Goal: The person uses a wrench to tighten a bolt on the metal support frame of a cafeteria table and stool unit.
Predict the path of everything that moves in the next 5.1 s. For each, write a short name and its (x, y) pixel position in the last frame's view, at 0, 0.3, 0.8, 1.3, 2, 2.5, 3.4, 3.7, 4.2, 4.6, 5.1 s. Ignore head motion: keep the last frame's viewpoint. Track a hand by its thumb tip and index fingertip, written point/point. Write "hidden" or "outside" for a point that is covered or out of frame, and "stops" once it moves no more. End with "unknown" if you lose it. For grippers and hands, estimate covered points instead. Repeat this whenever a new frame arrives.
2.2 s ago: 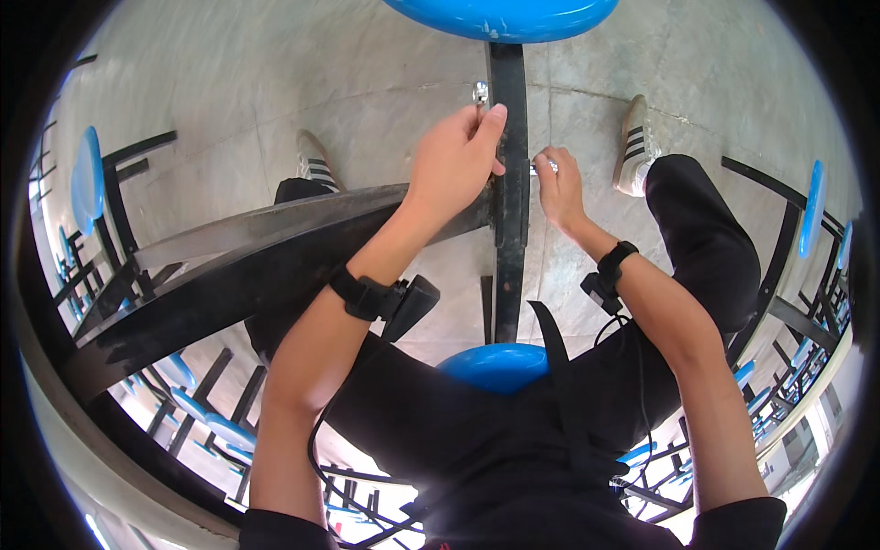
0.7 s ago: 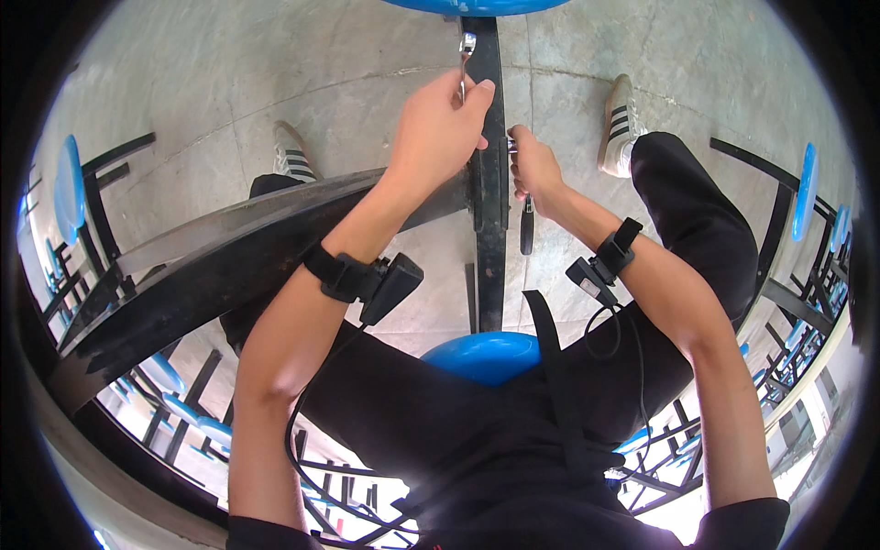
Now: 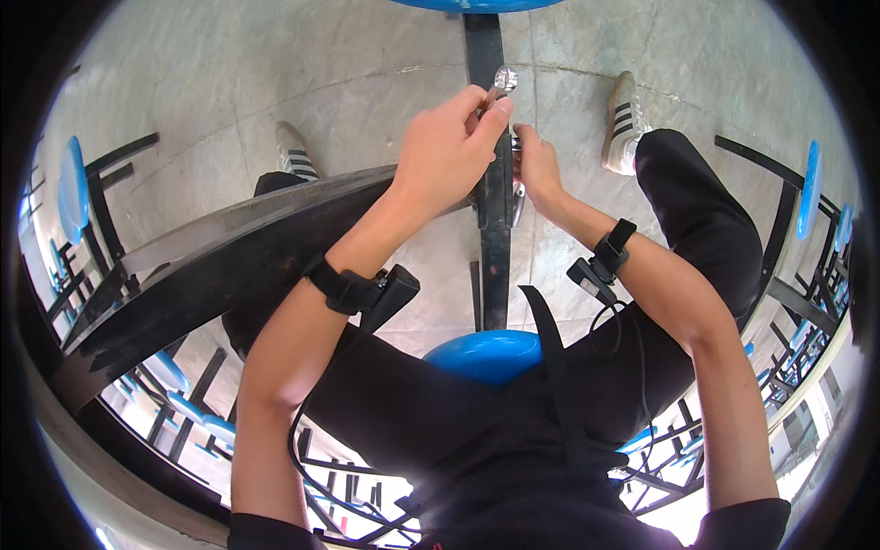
silver combination wrench: (488, 104) (488, 86) (487, 74) (459, 59) (470, 64) (462, 69) (475, 74) (480, 72) (459, 78) (459, 68) (457, 65)
ratchet wrench with black handle: (518, 190) (540, 145) (537, 144) (522, 168) (523, 174) (536, 208) (533, 142) (536, 141) (540, 140) (541, 138) (529, 163)
left hand: (512, 106)/(496, 126) (517, 85)/(496, 116) (510, 83)/(499, 93) (482, 63)/(479, 85) (487, 69)/(485, 90) (492, 73)/(485, 90) (501, 77)/(489, 105) (510, 81)/(493, 111) (494, 79)/(482, 111) (489, 67)/(486, 96) (483, 60)/(488, 90)

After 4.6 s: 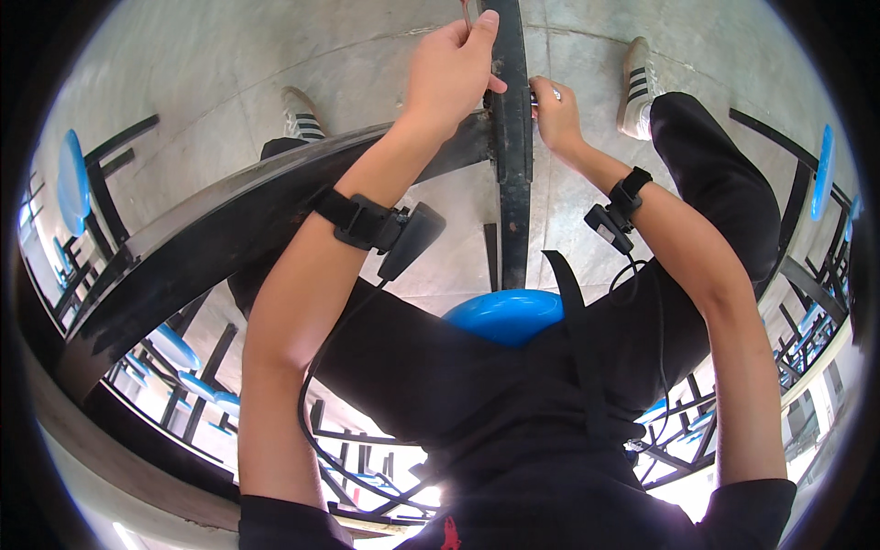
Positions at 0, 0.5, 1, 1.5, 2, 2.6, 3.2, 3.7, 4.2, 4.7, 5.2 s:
silver combination wrench: (467, 22) (465, 20) (473, 28) (473, 39) (472, 17) (451, 14) (482, 48) (493, 54) (481, 62) (440, 64) (449, 49)
ratchet wrench with black handle: (553, 96) (540, 121) (551, 150) (550, 156) (537, 151) (541, 108) (542, 113) (542, 120) (546, 122) (538, 119) (538, 119)
left hand: (499, 20)/(496, 50) (491, 14)/(497, 45) (502, 9)/(502, 42) (505, 24)/(499, 56) (490, 20)/(479, 55) outside/(481, 24) outside/(497, 18) outside/(517, 30) outside/(495, 26) outside/(382, 12) outside

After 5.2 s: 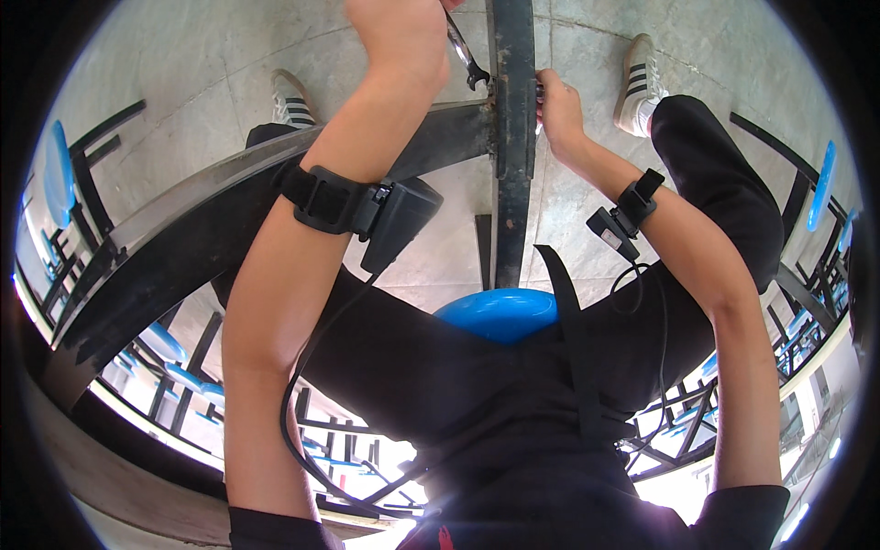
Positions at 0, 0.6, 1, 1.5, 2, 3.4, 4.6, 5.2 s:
silver combination wrench: (455, 36) (482, 50) (483, 59) hidden hidden (519, 35) (482, 12) (482, 62)
ratchet wrench with black handle: (540, 113) (544, 102) (542, 93) (552, 94) (555, 91) (545, 89) (538, 91) (535, 88)
left hand: outside outside outside outside outside outside/(525, 8) outside outside

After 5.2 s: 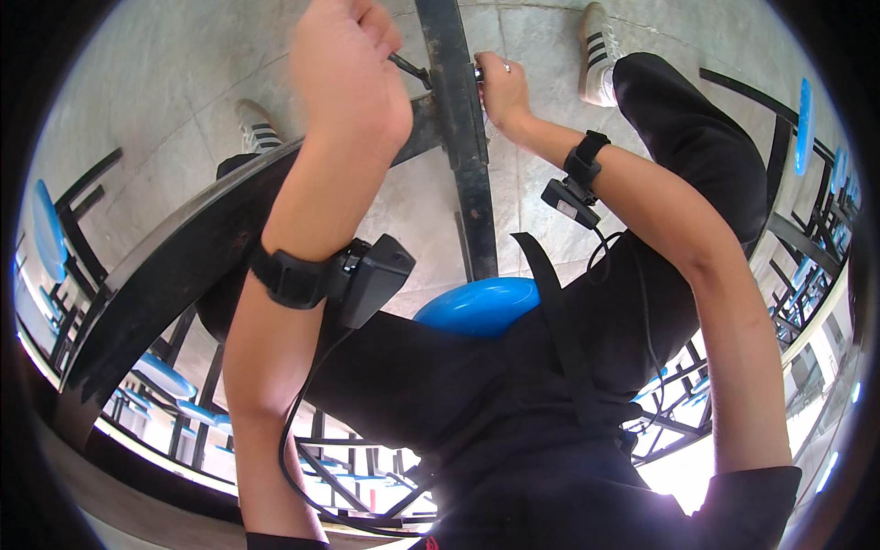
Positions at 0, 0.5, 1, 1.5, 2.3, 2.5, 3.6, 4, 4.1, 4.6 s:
silver combination wrench: (395, 58) hidden hidden hidden (383, 16) (406, 48) (399, 56) (374, 54) (330, 49) (312, 103)
ratchet wrench with black handle: (483, 74) (487, 76) (485, 77) (481, 78) (487, 112) (486, 120) (487, 136) (475, 120) (487, 111) (603, 197)
left hand: outside/(351, 4) outside/(442, 21) outside/(477, 25) outside outside/(405, 39) outside/(369, 19) outside/(361, 35) outside/(317, 32) outside/(268, 44) (198, 104)/(239, 159)
right hand: (481, 56)/(472, 79) (487, 58)/(481, 81) (483, 58)/(474, 79) (480, 59)/(474, 78) (479, 60)/(475, 86) (477, 61)/(478, 92) (472, 68)/(474, 93) (466, 63)/(465, 86) (469, 63)/(472, 84) (617, 119)/(598, 156)

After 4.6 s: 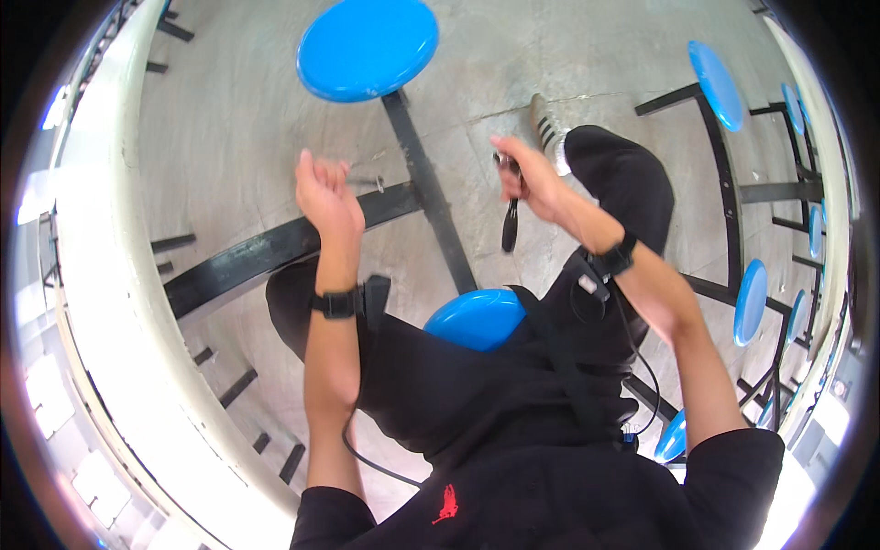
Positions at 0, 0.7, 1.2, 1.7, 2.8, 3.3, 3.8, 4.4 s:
silver combination wrench: (352, 180) (373, 256) (383, 265) (401, 254) (432, 211) (416, 211) (410, 206) (399, 200)
ratchet wrench with black handle: (513, 202) (469, 264) (450, 269) (481, 272) (494, 242) (484, 240) stops
left hand: (303, 175)/(319, 204) (304, 243)/(317, 272) (310, 247)/(320, 277) (347, 229)/(363, 236) (382, 229)/(388, 211) (360, 227)/(363, 210) (353, 222)/(351, 214) (353, 234)/(348, 228)
right hand: (495, 154)/(501, 181) (445, 207)/(458, 226) (435, 233)/(438, 230) (460, 230)/(462, 222) (484, 190)/(492, 198) (475, 189)/(477, 195) (468, 184)/(467, 190) (467, 193)/(459, 190)

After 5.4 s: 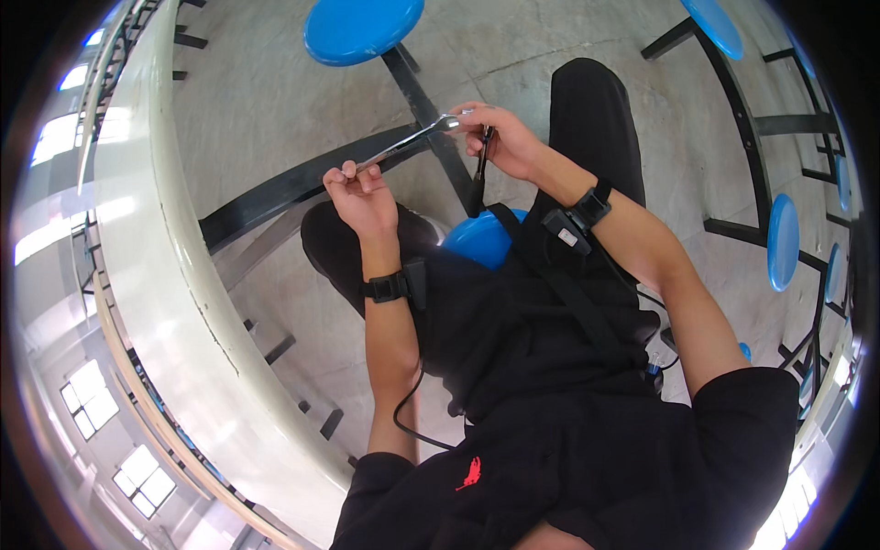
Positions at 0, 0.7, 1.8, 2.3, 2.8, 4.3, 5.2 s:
silver combination wrench: (399, 144) (394, 158) (358, 120) outside hidden (837, 306) hidden
ratchet wrench with black handle: (483, 162) (484, 173) (699, 93) hidden hidden hidden hidden
left hand: (334, 172)/(343, 180) (343, 172)/(341, 165) (293, 114)/(299, 111) outside unknown
right hand: (466, 121)/(453, 119) (454, 148)/(452, 145) (719, 67)/(715, 72) (712, 327)/(701, 334) (687, 395)/(666, 400) (568, 156)/(545, 159) (564, 394)/(559, 369)

